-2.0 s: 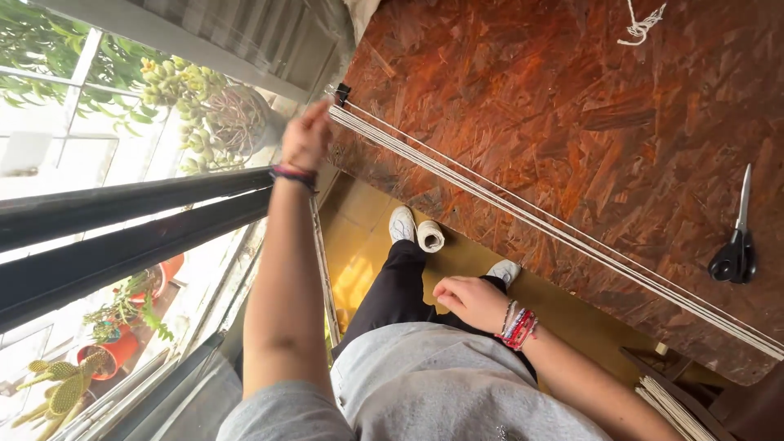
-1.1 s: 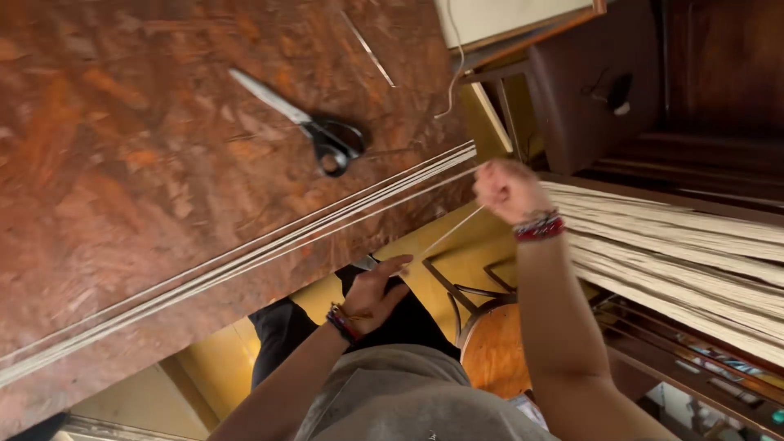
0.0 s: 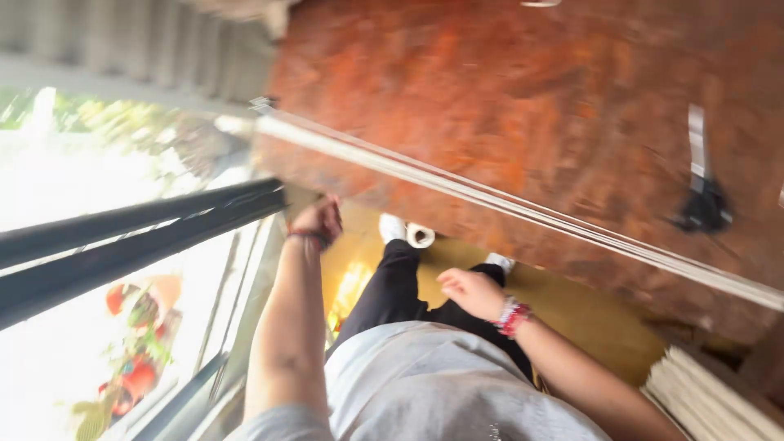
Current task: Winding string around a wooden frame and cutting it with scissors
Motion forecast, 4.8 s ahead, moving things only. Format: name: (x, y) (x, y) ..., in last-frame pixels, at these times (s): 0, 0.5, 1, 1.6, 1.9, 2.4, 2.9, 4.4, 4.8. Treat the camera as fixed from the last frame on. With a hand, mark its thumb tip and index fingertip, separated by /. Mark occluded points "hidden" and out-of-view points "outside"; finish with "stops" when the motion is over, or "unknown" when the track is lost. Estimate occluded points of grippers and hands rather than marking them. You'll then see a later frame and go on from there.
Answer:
white string: (336, 200) (275, 200) (419, 232) (765, 335) (604, 316) (437, 257) (270, 167) (698, 316) (488, 283)
left hand: (334, 198)/(335, 199) (258, 132)/(257, 113) (484, 274)/(473, 282) (605, 351)/(602, 340) (575, 329)/(574, 301) (431, 272)/(427, 269) (255, 146)/(262, 140) (579, 328)/(577, 297) (499, 280)/(502, 291)
right hand: (445, 290)/(439, 279) (403, 294)/(401, 291) (441, 251)/(423, 235) outside (675, 302)/(682, 306) (445, 311)/(453, 278) (417, 294)/(413, 285) (673, 324)/(676, 325) (445, 304)/(453, 306)

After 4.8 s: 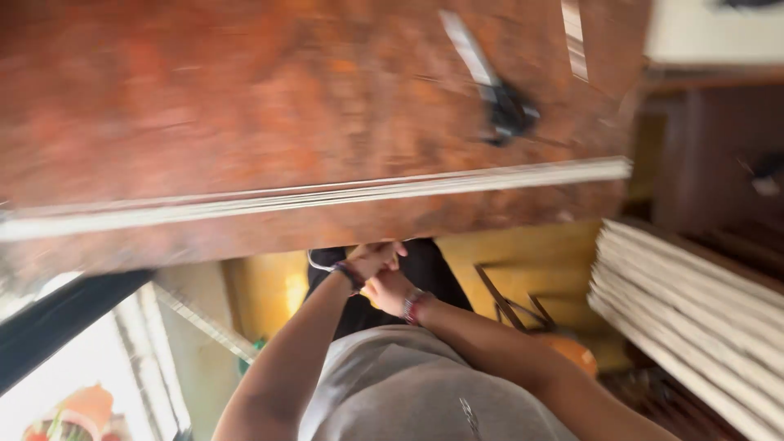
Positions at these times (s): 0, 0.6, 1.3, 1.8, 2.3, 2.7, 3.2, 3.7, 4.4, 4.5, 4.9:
white string: (390, 251) (137, 278) (348, 243) (617, 201) (428, 245) (201, 245) (73, 214) (365, 239) (489, 241) (476, 242) (365, 250)
left hand: (395, 245)/(404, 253) (64, 241)/(71, 229) (398, 268)/(396, 268) (490, 268)/(492, 251) (444, 243)/(432, 240) (194, 238)/(202, 239) (76, 225)/(75, 213) (412, 261)/(415, 267) (487, 253)/(480, 247) (477, 247)/(467, 236) (365, 239)/(375, 255)
right hand: (360, 289)/(369, 286) (295, 295)/(288, 286) (352, 253)/(340, 258) (640, 182)/(639, 183) (410, 234)/(413, 223) (338, 279)/(334, 272) (270, 290)/(267, 290) (371, 250)/(360, 258) (597, 203)/(595, 191) (569, 189)/(568, 183) (353, 286)/(354, 274)

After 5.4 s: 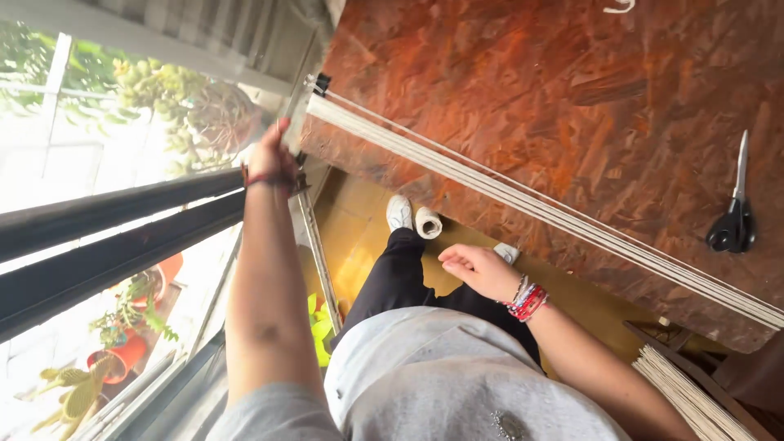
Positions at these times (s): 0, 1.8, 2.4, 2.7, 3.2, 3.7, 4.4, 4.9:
white string: (298, 153) (523, 291) (303, 148) (319, 125) (547, 265) (732, 353) (498, 271) (301, 154)
left hand: (283, 125)/(289, 122) (540, 287)/(532, 283) (295, 140)/(301, 142) (321, 135)/(328, 129) (562, 308)/(555, 305) (614, 342)/(612, 340) (513, 270)/(507, 280) (286, 126)/(294, 123)
right hand: (445, 268)/(439, 259) (516, 285)/(526, 276) (465, 276)/(459, 264) (458, 266)/(451, 257) (591, 283)/(577, 290) (783, 339)/(777, 336) (478, 293)/(483, 281) (456, 275)/(449, 262)

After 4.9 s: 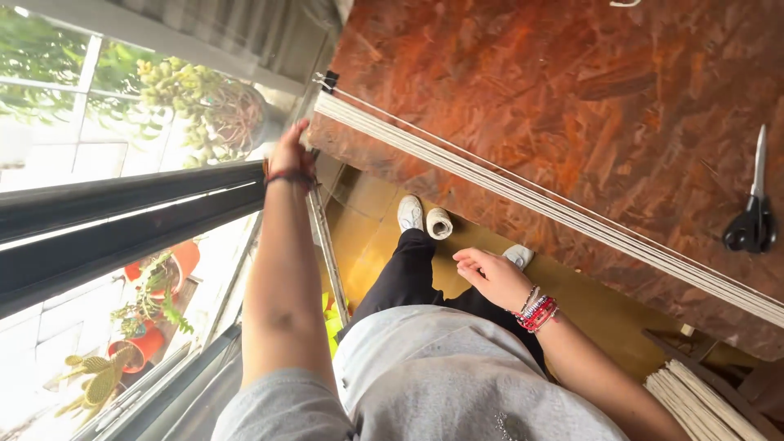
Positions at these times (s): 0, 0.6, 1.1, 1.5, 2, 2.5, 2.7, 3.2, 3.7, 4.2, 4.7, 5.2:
white string: (311, 153) (479, 230) (766, 332) (779, 333) (773, 333) (556, 292) (514, 265) (398, 199) (307, 124) (378, 170) (467, 248) (477, 291)
left hand: (297, 126)/(305, 123) (515, 268)/(504, 273) (639, 341)/(639, 330) (636, 348)/(634, 344) (621, 344)/(619, 339) (554, 294)/(550, 300) (491, 257)/(491, 262) (363, 187)/(367, 192) (294, 115)/(301, 114) (410, 214)/(417, 214) (421, 273)/(426, 276) (334, 383)/(360, 367)
right hand: (461, 271)/(455, 258) (497, 245)/(484, 232) (761, 332)/(754, 332) (782, 332)/(769, 332) (742, 319)/(742, 318) (508, 299)/(523, 278) (488, 302)/(493, 276) (490, 274)/(484, 264) (451, 283)/(446, 275) (447, 236)/(437, 226) (485, 258)/(473, 236) (503, 230)/(489, 229)

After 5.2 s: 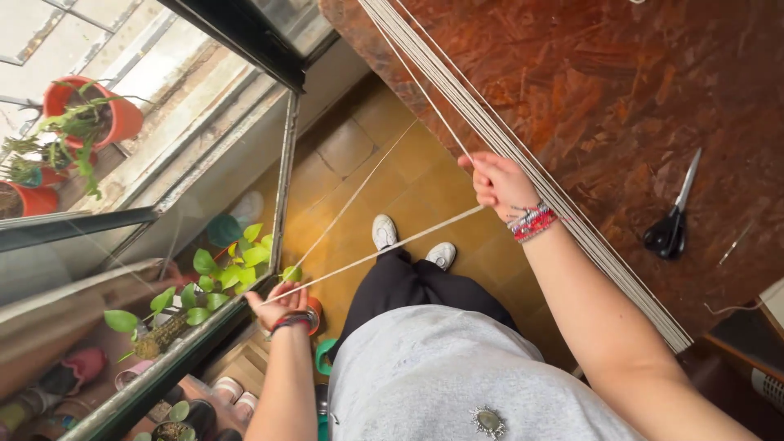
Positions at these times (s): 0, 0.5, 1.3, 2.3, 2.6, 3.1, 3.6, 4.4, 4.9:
white string: (429, 229) (495, 266) (628, 375) (455, 261) (406, 250) (369, 241) (428, 242) (385, 191) (401, 191)
left hand: (250, 288)/(283, 283) (385, 194)/(392, 190) (600, 373)/(580, 372) (409, 244)/(402, 241) (299, 227)/(283, 231) (288, 279)/(281, 281) (423, 244)/(418, 207) (403, 200)/(404, 209) (391, 197)/(392, 206)
right hand: (477, 161)/(464, 159) (565, 247)/(552, 245) (684, 368)/(675, 366) (518, 280)/(517, 280) (494, 249)/(486, 250) (431, 207)/(421, 211) (426, 223)/(422, 227) (402, 162)/(405, 166) (417, 148)/(421, 153)

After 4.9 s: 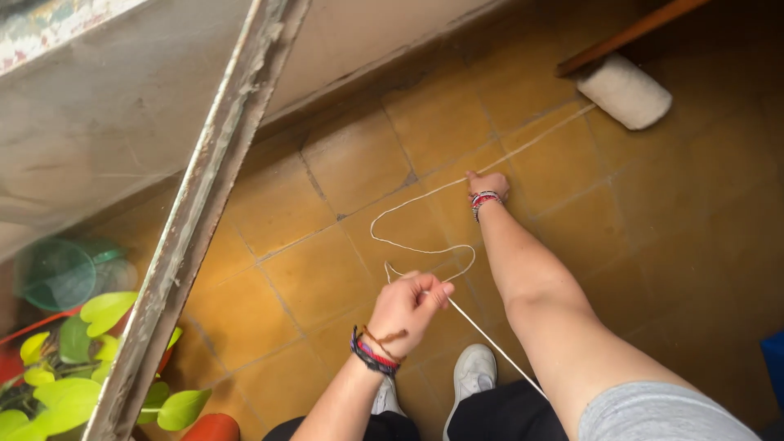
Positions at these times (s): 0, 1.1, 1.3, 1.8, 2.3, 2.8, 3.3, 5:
white string: (441, 251) (451, 234) (452, 230) (409, 244) (417, 246) (422, 256) (442, 248) outside
spool of white string: (625, 92) (499, 126) (454, 131) (395, 134) (515, 199) (486, 189) (491, 194) hidden
left hand: (449, 283)/(444, 302) (458, 280)/(449, 298) (459, 279)/(448, 296) (456, 278)/(444, 298) (460, 279)/(448, 299) (459, 283)/(446, 305) (461, 263)/(455, 282) outside/(761, 195)
right hand: (467, 174)/(470, 182) (495, 188)/(490, 180) (502, 177)/(495, 168) (379, 159)/(419, 131) (514, 209)/(538, 174) (477, 196)/(507, 171) (490, 208)/(499, 194) outside

